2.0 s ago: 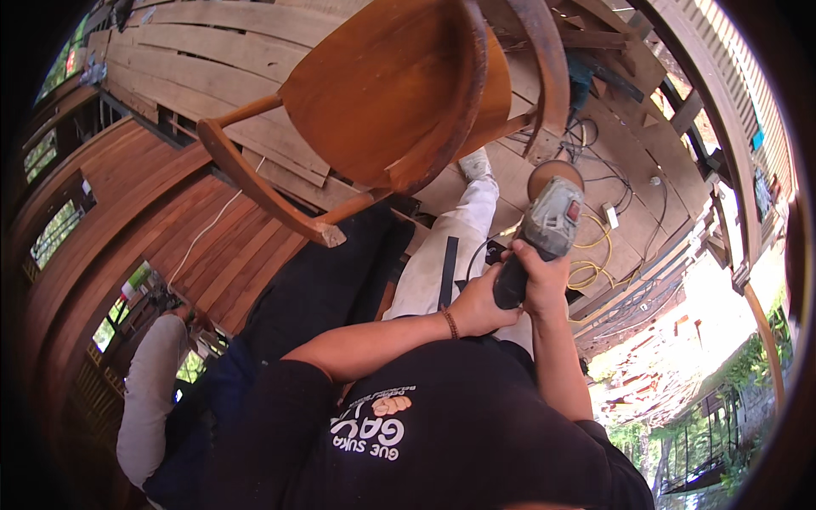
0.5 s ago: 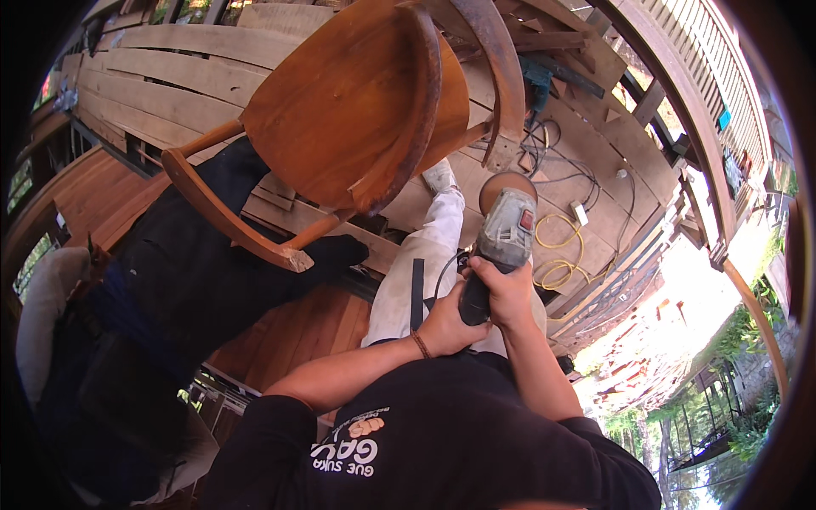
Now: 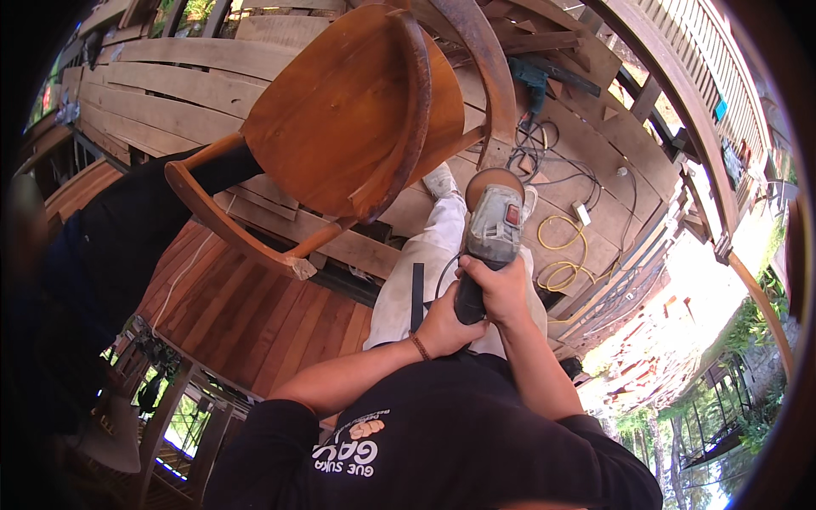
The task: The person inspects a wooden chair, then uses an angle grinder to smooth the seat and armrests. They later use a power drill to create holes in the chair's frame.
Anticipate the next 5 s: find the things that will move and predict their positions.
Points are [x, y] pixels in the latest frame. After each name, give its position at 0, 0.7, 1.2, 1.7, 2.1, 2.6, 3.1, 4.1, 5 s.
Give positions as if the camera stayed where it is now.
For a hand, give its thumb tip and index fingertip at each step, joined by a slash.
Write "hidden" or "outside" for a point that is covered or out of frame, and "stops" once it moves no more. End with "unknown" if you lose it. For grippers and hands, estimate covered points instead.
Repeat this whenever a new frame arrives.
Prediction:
angle grinder: [492, 236] [498, 237] [496, 232] [485, 221] [486, 224] [542, 226] [594, 215] [711, 98] [710, 92]
left hand: [487, 322]/[477, 281] [485, 324]/[475, 284] [488, 319]/[476, 282] [484, 312]/[471, 278] [480, 316]/[469, 282] [510, 306]/[489, 273] [558, 279]/[531, 250] [540, 233]/[525, 221] [477, 237]/[479, 241]
right hand: [466, 259]/[470, 253] [469, 260]/[474, 252] [471, 255]/[474, 248] [458, 241]/[464, 234] [460, 240]/[462, 237] [512, 236]/[517, 231] [567, 218]/[571, 214] [694, 109]/[701, 107] [691, 111]/[704, 111]

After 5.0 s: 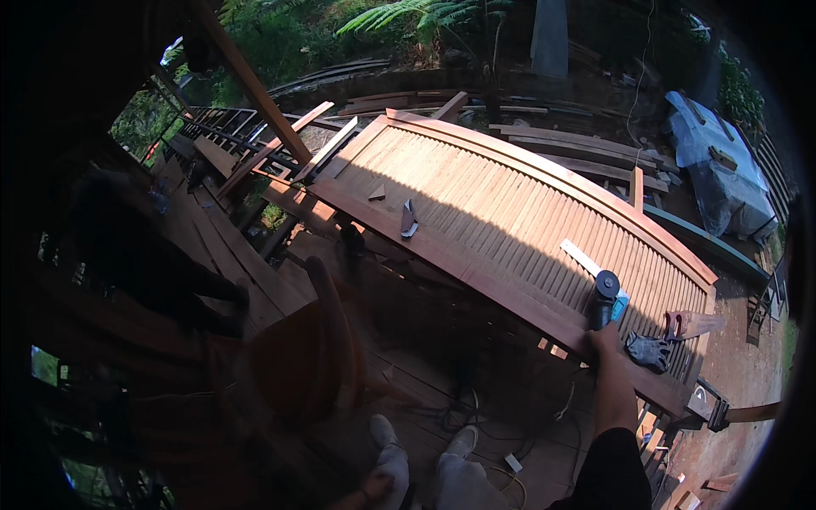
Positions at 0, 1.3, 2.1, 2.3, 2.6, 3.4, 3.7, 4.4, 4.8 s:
angle grinder: [603, 303] [599, 328] stops
curved wooden chair backrest: hidden [289, 380] [300, 457] [300, 457] [297, 454] [306, 460] [300, 455] [297, 450] [295, 448]
left hand: [387, 473]/[392, 478] [273, 432]/[268, 418] [273, 477]/[279, 454] [279, 480]/[279, 454] [270, 470]/[277, 451] [271, 472]/[282, 450] [269, 471]/[279, 450] stops
right hand: [590, 334]/[610, 324] [368, 466]/[381, 450] [338, 447]/[331, 444] [337, 446]/[329, 443] [336, 444]/[327, 443] [352, 447]/[336, 440] [344, 445]/[328, 439] [390, 407]/[371, 407] [381, 378]/[355, 392]

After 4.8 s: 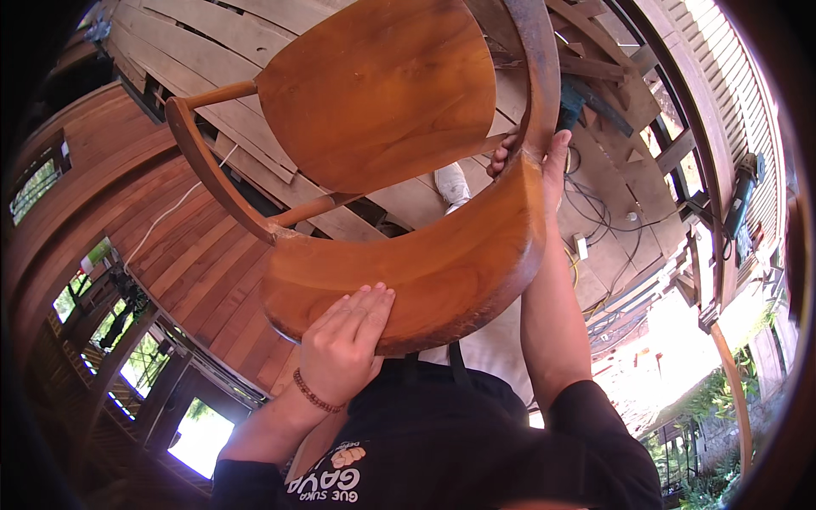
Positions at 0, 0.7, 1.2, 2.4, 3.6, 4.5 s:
curved wooden chair backrest: [414, 278] [408, 281] [402, 281] [415, 277] [428, 272] [436, 232]
left hand: [366, 332]/[388, 292] [375, 331]/[392, 292] [383, 324]/[395, 293] [383, 327]/[392, 292] [378, 323]/[388, 289] [377, 336]/[357, 305]
right hand: [572, 134]/[510, 145] [578, 133]/[525, 144] [551, 156]/[521, 146] [574, 139]/[522, 155] [565, 148]/[503, 147] [520, 195]/[484, 144]

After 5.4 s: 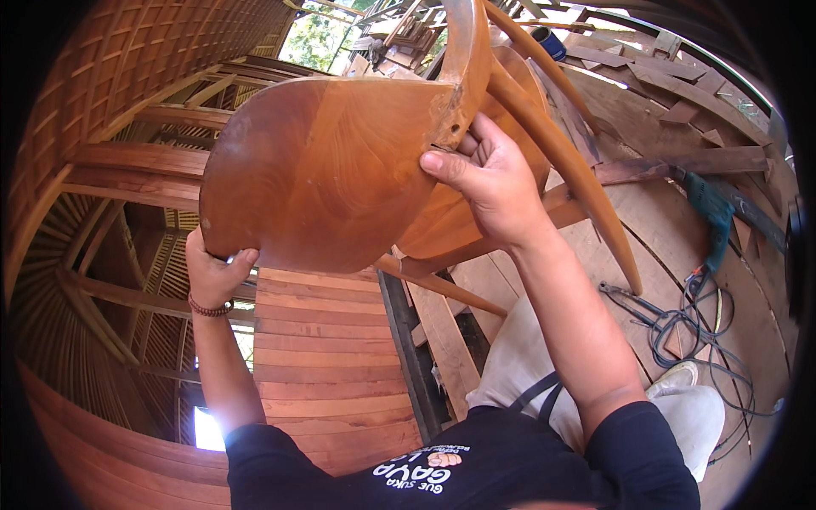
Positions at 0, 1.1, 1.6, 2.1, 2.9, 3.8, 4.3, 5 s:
curved wooden chair backrest: [325, 172] [326, 170] [333, 165] [331, 167] [333, 160] [326, 165] [334, 180] [375, 167]
left hand: [257, 249]/[243, 231] [270, 230]/[255, 205] [271, 221]/[260, 195] [271, 220]/[261, 196] [270, 221]/[257, 198] [268, 228]/[255, 202] [280, 230]/[269, 186] [298, 215]/[284, 180]
right hand: [427, 155]/[429, 109] [470, 152]/[454, 143] [583, 99]/[570, 118] [566, 102]/[553, 116] [487, 132]/[476, 140] [458, 148]/[441, 142] [492, 114]/[460, 95] [482, 34]/[441, 43]

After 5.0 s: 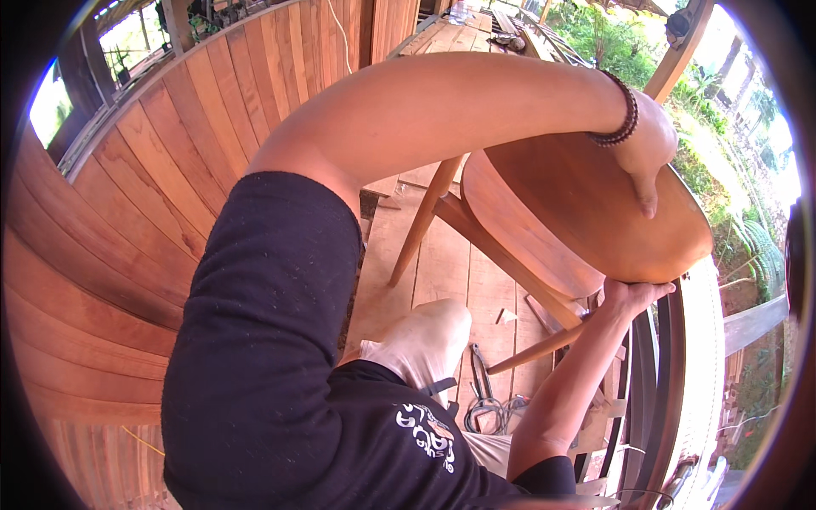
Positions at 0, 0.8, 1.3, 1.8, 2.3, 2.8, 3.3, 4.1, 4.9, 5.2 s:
curved wooden chair backrest: [606, 210] [581, 171] [582, 171] [583, 170] [584, 169] [585, 172] [577, 171] [634, 224] stops
left hand: [639, 218]/[625, 156] [506, 70]/[518, 71] [504, 77]/[511, 93] [503, 77]/[512, 101] [506, 80]/[513, 104] [512, 82]/[517, 96] [484, 86]/[494, 83] [661, 218]/[661, 185] [647, 186]/[653, 149] [653, 191]/[656, 158]
right hand: [676, 286]/[661, 241] [675, 282]/[656, 242] [673, 272]/[652, 241] [671, 268]/[653, 240] [640, 245]/[648, 244] [652, 252]/[655, 246] [672, 264]/[659, 240] [648, 289]/[644, 248] [640, 271]/[632, 245] [640, 271]/[632, 246]

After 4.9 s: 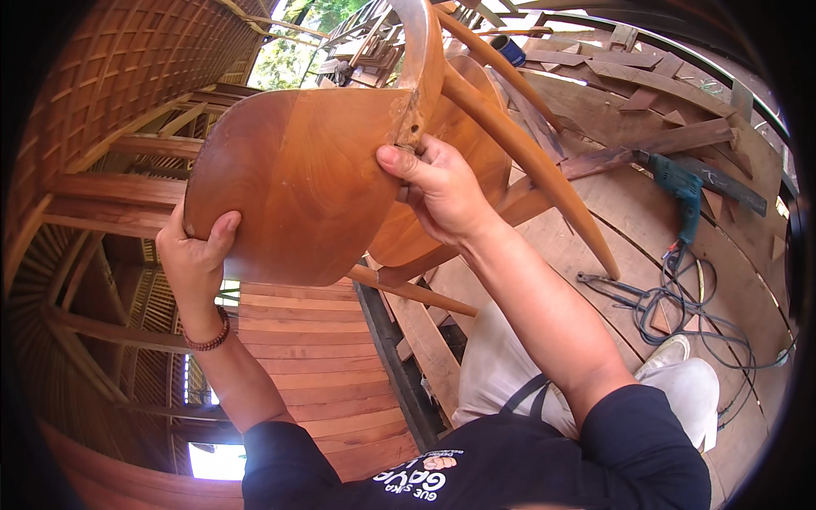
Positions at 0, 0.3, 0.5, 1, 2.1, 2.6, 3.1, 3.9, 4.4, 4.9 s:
left hand: [236, 208]/[214, 187] [236, 199]/[219, 182] [239, 198]/[216, 182] [239, 199]/[216, 182] [253, 216]/[215, 211] [252, 236]/[212, 228] [254, 231]/[210, 222] [256, 233]/[218, 217] [249, 239]/[238, 232] [247, 238]/[239, 227]
right hand: [386, 145]/[372, 139] [385, 146]/[372, 140] [385, 148]/[372, 142] [384, 146]/[370, 142] [389, 143]/[376, 129] [393, 166]/[378, 148] [399, 129]/[378, 128] [428, 117]/[389, 119] [464, 106]/[403, 109] [423, 102]/[390, 118]

